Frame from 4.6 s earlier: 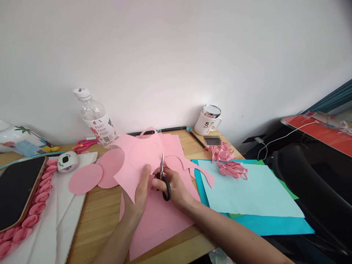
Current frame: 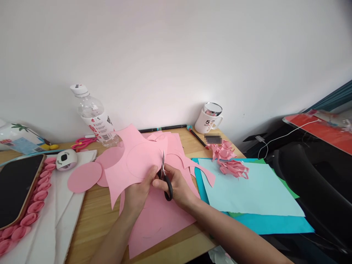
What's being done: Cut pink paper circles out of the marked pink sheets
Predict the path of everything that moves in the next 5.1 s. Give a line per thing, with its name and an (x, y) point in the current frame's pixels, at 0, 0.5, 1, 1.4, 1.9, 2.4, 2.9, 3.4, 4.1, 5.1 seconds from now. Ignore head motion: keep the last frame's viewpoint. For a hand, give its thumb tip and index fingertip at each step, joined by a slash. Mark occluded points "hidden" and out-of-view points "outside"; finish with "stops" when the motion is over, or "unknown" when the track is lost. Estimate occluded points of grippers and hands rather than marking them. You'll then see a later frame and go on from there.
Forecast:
left hand: (156, 166)/(146, 161) (155, 166)/(151, 165) (155, 166)/(149, 165) (154, 165)/(145, 157) (151, 164)/(150, 171) (156, 166)/(151, 162) (157, 166)/(150, 161) (154, 165)/(153, 168) (151, 166)/(150, 175) (157, 166)/(153, 163)

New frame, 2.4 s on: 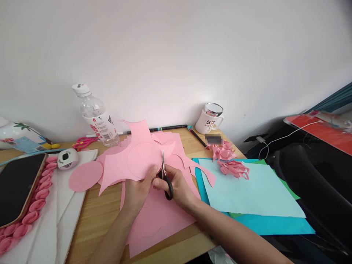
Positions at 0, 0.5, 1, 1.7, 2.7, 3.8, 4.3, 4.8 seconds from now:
left hand: (156, 166)/(151, 162) (157, 166)/(150, 161) (155, 165)/(154, 168) (152, 165)/(151, 174) (157, 166)/(154, 163) (154, 167)/(151, 176) (155, 165)/(155, 168) (156, 166)/(155, 163)

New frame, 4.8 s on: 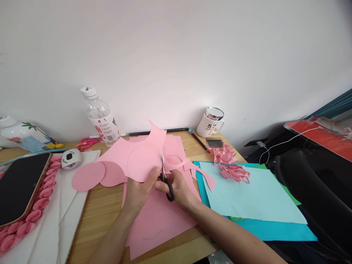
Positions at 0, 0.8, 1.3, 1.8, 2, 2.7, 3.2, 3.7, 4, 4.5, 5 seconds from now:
left hand: (158, 167)/(158, 165) (158, 168)/(156, 168) (159, 169)/(157, 168) (158, 168)/(157, 168) (157, 169)/(156, 169) (157, 166)/(156, 165) (158, 169)/(157, 169) (159, 169)/(157, 166) (158, 169)/(157, 168) (156, 167)/(156, 172) (156, 166)/(155, 167)
right hand: (151, 188)/(163, 180) (152, 188)/(163, 186) (152, 188)/(164, 188) unknown

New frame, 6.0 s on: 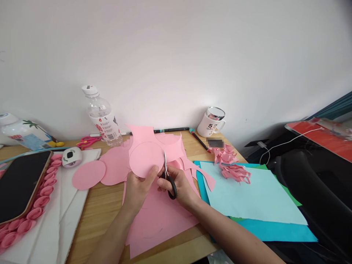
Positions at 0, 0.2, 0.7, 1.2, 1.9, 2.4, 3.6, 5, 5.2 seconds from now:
left hand: (158, 166)/(158, 170) (156, 166)/(156, 170) (155, 164)/(155, 169) (160, 167)/(156, 162) (160, 167)/(156, 161) (159, 167)/(157, 167) (159, 168)/(156, 163) stops
right hand: (154, 183)/(159, 178) (154, 183)/(160, 179) (153, 184)/(160, 184) (152, 190)/(159, 183) (153, 189)/(159, 185) (153, 186)/(158, 186) (153, 190)/(160, 180) (155, 184)/(160, 182) (155, 184)/(160, 183)

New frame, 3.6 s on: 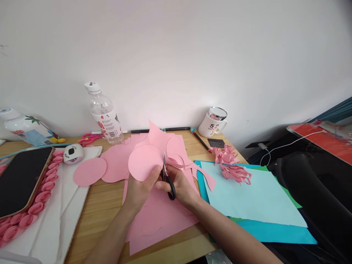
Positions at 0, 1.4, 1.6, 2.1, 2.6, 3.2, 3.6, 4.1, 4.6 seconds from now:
left hand: (160, 167)/(157, 161) (158, 165)/(155, 160) (157, 164)/(155, 161) (159, 165)/(156, 160) (159, 166)/(157, 160) (160, 167)/(155, 161) (157, 164)/(155, 163) (154, 161)/(151, 159) (160, 167)/(155, 161)
right hand: (153, 188)/(160, 178) (155, 182)/(160, 180) (155, 182)/(160, 181) (153, 190)/(159, 181) (154, 187)/(159, 180) (153, 187)/(159, 180) (153, 184)/(161, 182) (152, 185)/(160, 186) (153, 192)/(162, 181)

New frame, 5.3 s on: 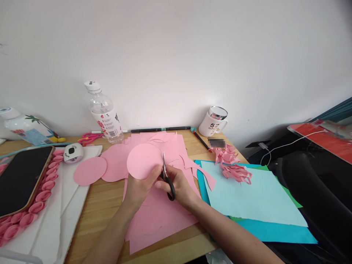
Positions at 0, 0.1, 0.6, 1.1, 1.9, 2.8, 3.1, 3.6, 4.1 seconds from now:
left hand: (160, 165)/(156, 160) (160, 166)/(155, 159) (159, 164)/(156, 160) (158, 164)/(154, 160) (156, 163)/(154, 163) (160, 166)/(155, 158) (160, 167)/(154, 159) (156, 164)/(156, 168) (156, 162)/(155, 163)

